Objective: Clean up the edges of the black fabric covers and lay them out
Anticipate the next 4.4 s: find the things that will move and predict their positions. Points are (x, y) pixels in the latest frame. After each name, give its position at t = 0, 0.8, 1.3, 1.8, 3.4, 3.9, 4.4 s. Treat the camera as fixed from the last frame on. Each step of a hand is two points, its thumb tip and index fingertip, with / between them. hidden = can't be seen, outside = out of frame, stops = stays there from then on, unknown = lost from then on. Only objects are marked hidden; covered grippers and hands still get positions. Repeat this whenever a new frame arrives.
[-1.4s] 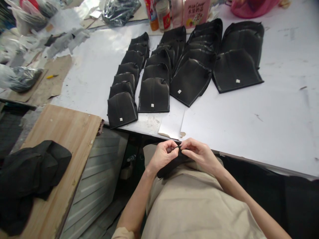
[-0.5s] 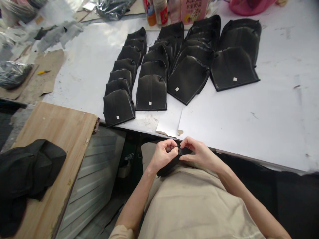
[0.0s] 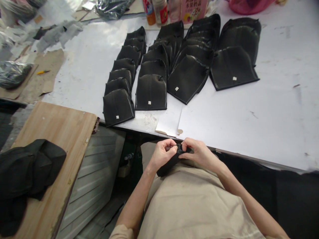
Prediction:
left hand: (177, 147)/(175, 150) (182, 151)/(177, 150) (183, 152)/(177, 153) (182, 150)/(173, 154) (146, 139)/(148, 145) unknown
right hand: (179, 155)/(185, 152) (183, 146)/(184, 149) (183, 145)/(185, 149) (180, 146)/(183, 149) (192, 132)/(193, 143) (214, 102)/(214, 101) (234, 89)/(230, 94)

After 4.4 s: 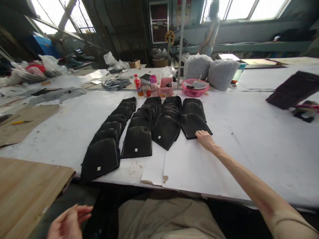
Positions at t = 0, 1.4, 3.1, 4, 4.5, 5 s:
black cover with white sticker: (195, 125) (161, 195) (168, 192) (131, 194) (134, 195) (148, 192)
soft black fabric piece: hidden hidden outside (133, 225) (137, 229) (141, 220)
left hand: (90, 199)/(93, 198) (142, 198)/(144, 194) outside/(138, 232) (108, 225)/(107, 233) (109, 230)/(109, 225) (104, 235)/(109, 231)
right hand: (198, 138)/(196, 141) (172, 187)/(171, 188) (159, 208)/(158, 206) (158, 184)/(153, 180) (155, 190)/(157, 195) (161, 188)/(164, 193)

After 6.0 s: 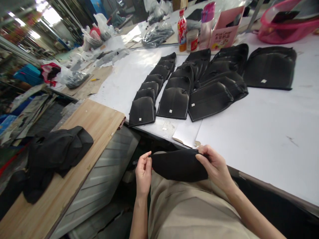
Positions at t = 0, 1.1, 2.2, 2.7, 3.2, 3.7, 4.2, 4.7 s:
soft black fabric piece: (178, 165) (191, 173) (191, 173) (194, 172) stops
left hand: (150, 158)/(150, 152) (189, 160)/(188, 168) (190, 160)/(188, 164) (191, 161)/(189, 164) (190, 161)/(189, 165) (191, 161)/(190, 166) (196, 167)/(193, 167) (197, 167)/(191, 166)
right hand: (197, 154)/(201, 159) (191, 167)/(196, 168) (194, 163)/(193, 168) (194, 160)/(193, 156) (196, 157)/(193, 158) (195, 164)/(196, 165) (196, 161)/(198, 163) (196, 161)/(199, 164)

